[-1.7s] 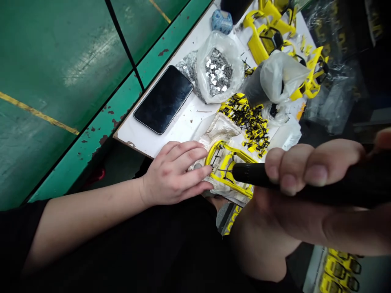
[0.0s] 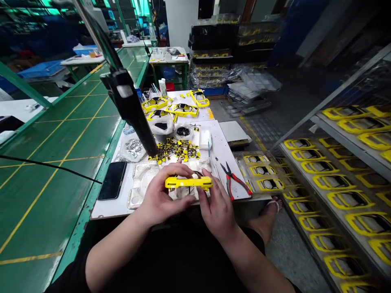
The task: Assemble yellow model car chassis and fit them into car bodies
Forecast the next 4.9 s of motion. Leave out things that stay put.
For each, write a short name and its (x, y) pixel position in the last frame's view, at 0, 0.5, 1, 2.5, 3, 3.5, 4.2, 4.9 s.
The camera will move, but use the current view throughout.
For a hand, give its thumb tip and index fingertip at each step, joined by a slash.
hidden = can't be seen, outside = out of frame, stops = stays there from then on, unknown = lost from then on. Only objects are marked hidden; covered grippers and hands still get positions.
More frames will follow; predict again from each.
yellow model car body: (188, 181) (188, 188) (188, 211) (199, 251) (209, 248) (218, 251) (218, 255) (212, 256)
red-handled pliers: (231, 177) (231, 177) (231, 177) (244, 191) (232, 222) (231, 221) (227, 219) (224, 221)
left hand: (197, 203)/(186, 178) (195, 209)/(193, 181) (198, 245)/(195, 204) (180, 213)/(201, 193) (201, 211)/(207, 192) (218, 233)/(212, 197) (226, 237)/(214, 201) (219, 228)/(211, 201)
right hand: (200, 190)/(202, 170) (201, 194)/(204, 172) (204, 204)/(203, 183) (247, 207)/(247, 191) (236, 236)/(232, 221) (225, 231)/(223, 216) (228, 232)/(222, 219) (224, 233)/(219, 217)

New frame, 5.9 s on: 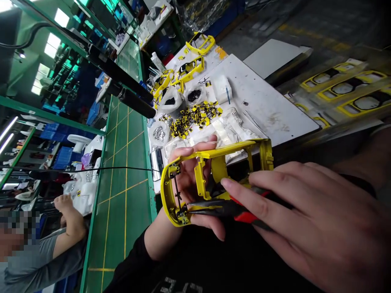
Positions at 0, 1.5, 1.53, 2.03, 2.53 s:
yellow model car body: (214, 179) (183, 138) (187, 138) (207, 139) (218, 143)
red-handled pliers: hidden (284, 120) (282, 120) (249, 109) (249, 109)
left hand: (217, 263)/(189, 152) (191, 150)/(179, 107) (198, 148)/(186, 105) (211, 141)/(216, 123) (217, 159)/(218, 122)

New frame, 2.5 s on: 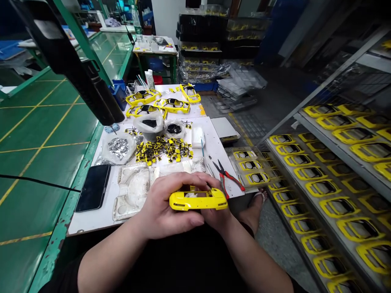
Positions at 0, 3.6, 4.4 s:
left hand: (213, 235)/(214, 190) (214, 234)/(215, 186) (213, 239)/(212, 177)

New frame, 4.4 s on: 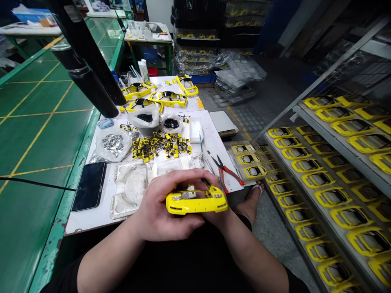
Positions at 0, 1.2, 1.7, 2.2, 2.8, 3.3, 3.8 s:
left hand: (214, 239)/(212, 175) (211, 240)/(210, 174) (211, 241)/(208, 174) (211, 239)/(210, 174) (211, 242)/(204, 187) (213, 246)/(214, 184) (208, 220)/(214, 191)

